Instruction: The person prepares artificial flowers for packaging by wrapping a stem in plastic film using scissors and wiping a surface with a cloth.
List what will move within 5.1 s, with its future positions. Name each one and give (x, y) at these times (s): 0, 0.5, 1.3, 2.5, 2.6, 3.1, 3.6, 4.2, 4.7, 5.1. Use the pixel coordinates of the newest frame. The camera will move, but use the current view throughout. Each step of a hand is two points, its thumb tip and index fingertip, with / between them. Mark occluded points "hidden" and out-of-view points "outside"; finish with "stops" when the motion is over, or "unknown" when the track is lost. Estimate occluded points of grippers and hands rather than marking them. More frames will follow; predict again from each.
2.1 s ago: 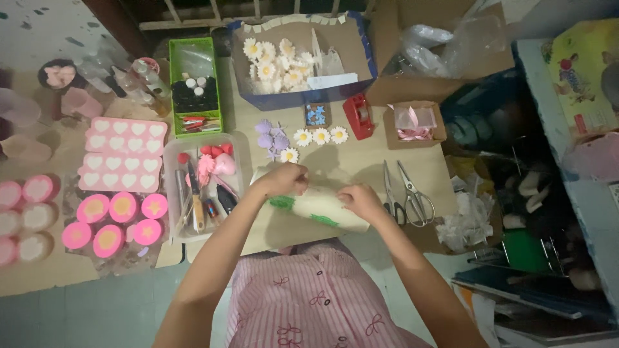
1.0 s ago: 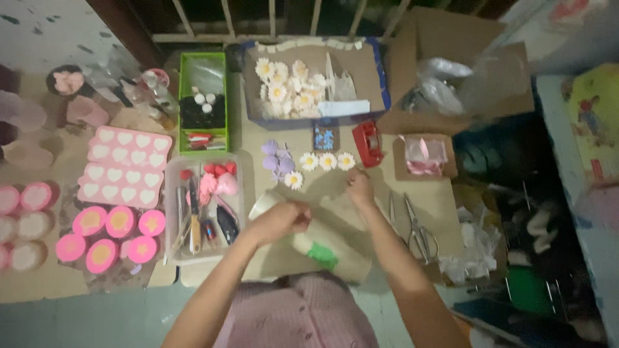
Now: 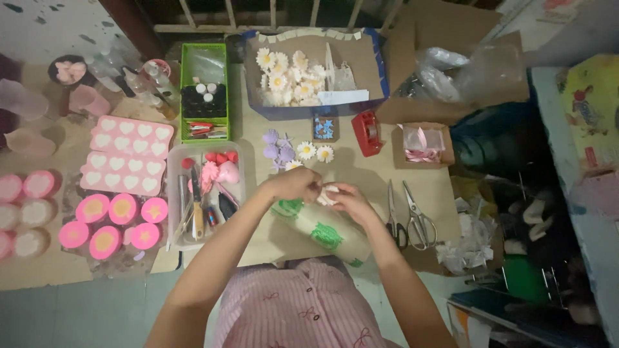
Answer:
white artificial daisy: (327, 195) (318, 211) (323, 209) (325, 206) (325, 208) (326, 208) (324, 208) (323, 207) stops
black-handled scissors: (394, 218) (394, 218) (394, 218) (394, 218) (392, 218) (398, 227) (379, 235) (371, 238) (368, 253) (353, 247)
left hand: (314, 193)/(313, 192) (317, 188)/(315, 188) (321, 194)/(324, 193) (331, 199)/(325, 198) (329, 201)/(325, 199) (328, 200)/(326, 199) (327, 200)/(327, 200) (326, 199)/(325, 198) stops
right hand: (330, 194)/(326, 187) (339, 190)/(316, 199) (323, 215)/(322, 205) (387, 240)/(400, 242) (389, 231)/(402, 236) (408, 252)/(417, 238) (396, 256)/(398, 237) (390, 263)/(392, 231) (377, 268)/(385, 252) (365, 269)/(377, 250)

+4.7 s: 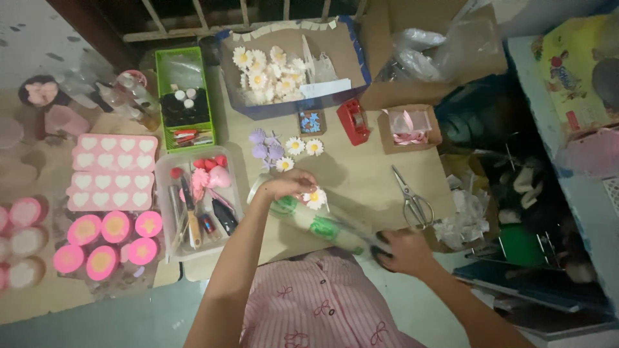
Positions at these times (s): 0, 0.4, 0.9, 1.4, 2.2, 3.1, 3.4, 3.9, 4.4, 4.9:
white artificial daisy: (314, 197) (314, 196) (314, 191) (312, 189) (310, 180) (312, 154) (329, 143) (359, 151) (358, 165) (367, 201)
black-handled scissors: (366, 240) (352, 236) (341, 231) (318, 225) (317, 222) (332, 209) (393, 193) (405, 207) (466, 282) (466, 282)
left hand: (315, 189)/(316, 189) (316, 188)/(316, 188) (315, 182)/(315, 183) (312, 183)/(313, 181) (309, 173)/(308, 171) (306, 149)/(304, 147) (316, 139)/(318, 136) (348, 141)/(349, 139) (347, 150)/(354, 154) (366, 186)/(367, 177)
right hand: (376, 253)/(381, 237) (364, 256)/(373, 236) (354, 252)/(359, 236) (322, 247)/(335, 233) (317, 242)/(325, 235) (332, 215)/(340, 203) (384, 203)/(399, 203) (367, 176)/(369, 169) (385, 176)/(383, 182) (366, 195)/(375, 186)

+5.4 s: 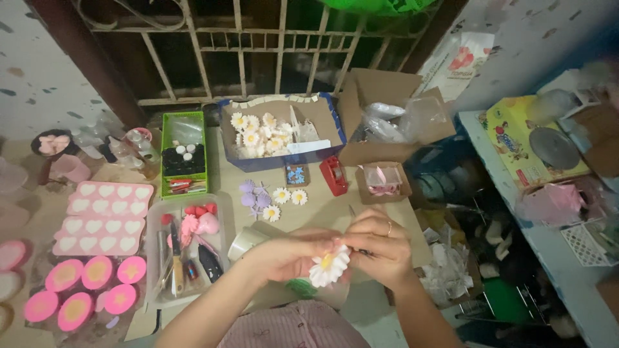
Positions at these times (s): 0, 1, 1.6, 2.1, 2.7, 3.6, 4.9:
white artificial daisy: (329, 264) (320, 215) (317, 221) (318, 224) (323, 229) (339, 232) (333, 235)
left hand: (329, 244)/(349, 246) (321, 219)/(315, 207) (316, 223)/(310, 210) (315, 228)/(310, 212) (326, 233)/(322, 219) (341, 237)/(337, 198) (330, 242)/(324, 206)
right hand: (338, 253)/(340, 237) (334, 225)/(349, 217) (365, 207)/(365, 198) (348, 211)/(345, 208) (332, 218)/(329, 212) (346, 248)/(350, 240) (346, 204)/(346, 204)

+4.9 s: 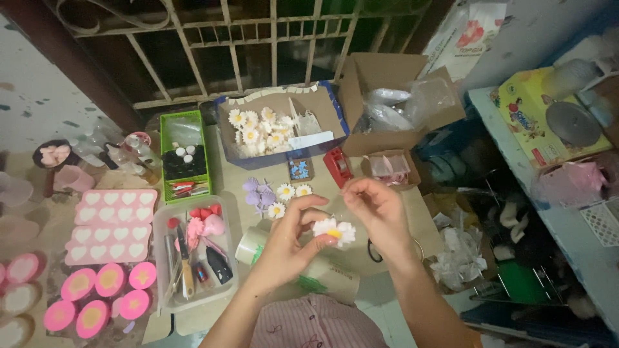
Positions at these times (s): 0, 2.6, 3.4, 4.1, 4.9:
roll of plastic film with green print: (302, 269) hidden (324, 307) (337, 240) (321, 207)
left hand: (331, 239)/(324, 202) (244, 206)/(240, 209) outside (270, 277)/(286, 227) unknown

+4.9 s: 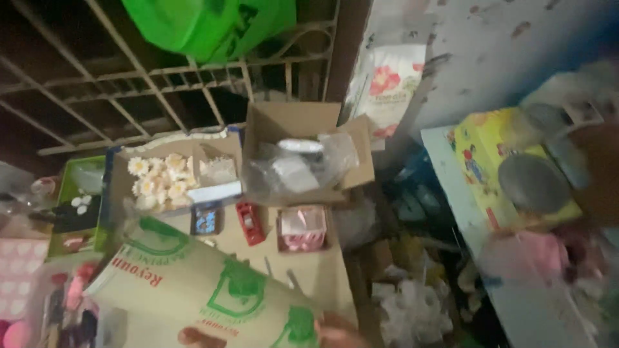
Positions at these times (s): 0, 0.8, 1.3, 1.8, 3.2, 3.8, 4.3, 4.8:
roll of plastic film with green print: (208, 295) (235, 301) (250, 304) outside outside hidden outside outside
white cloth: (356, 224) (376, 238) (262, 284) (134, 313) (52, 343) outside outside outside
right hand: (328, 320)/(312, 314) (384, 243)/(386, 250) (290, 309)/(279, 307) (140, 292)/(158, 262) (13, 341)/(73, 266) outside outside outside/(122, 347)

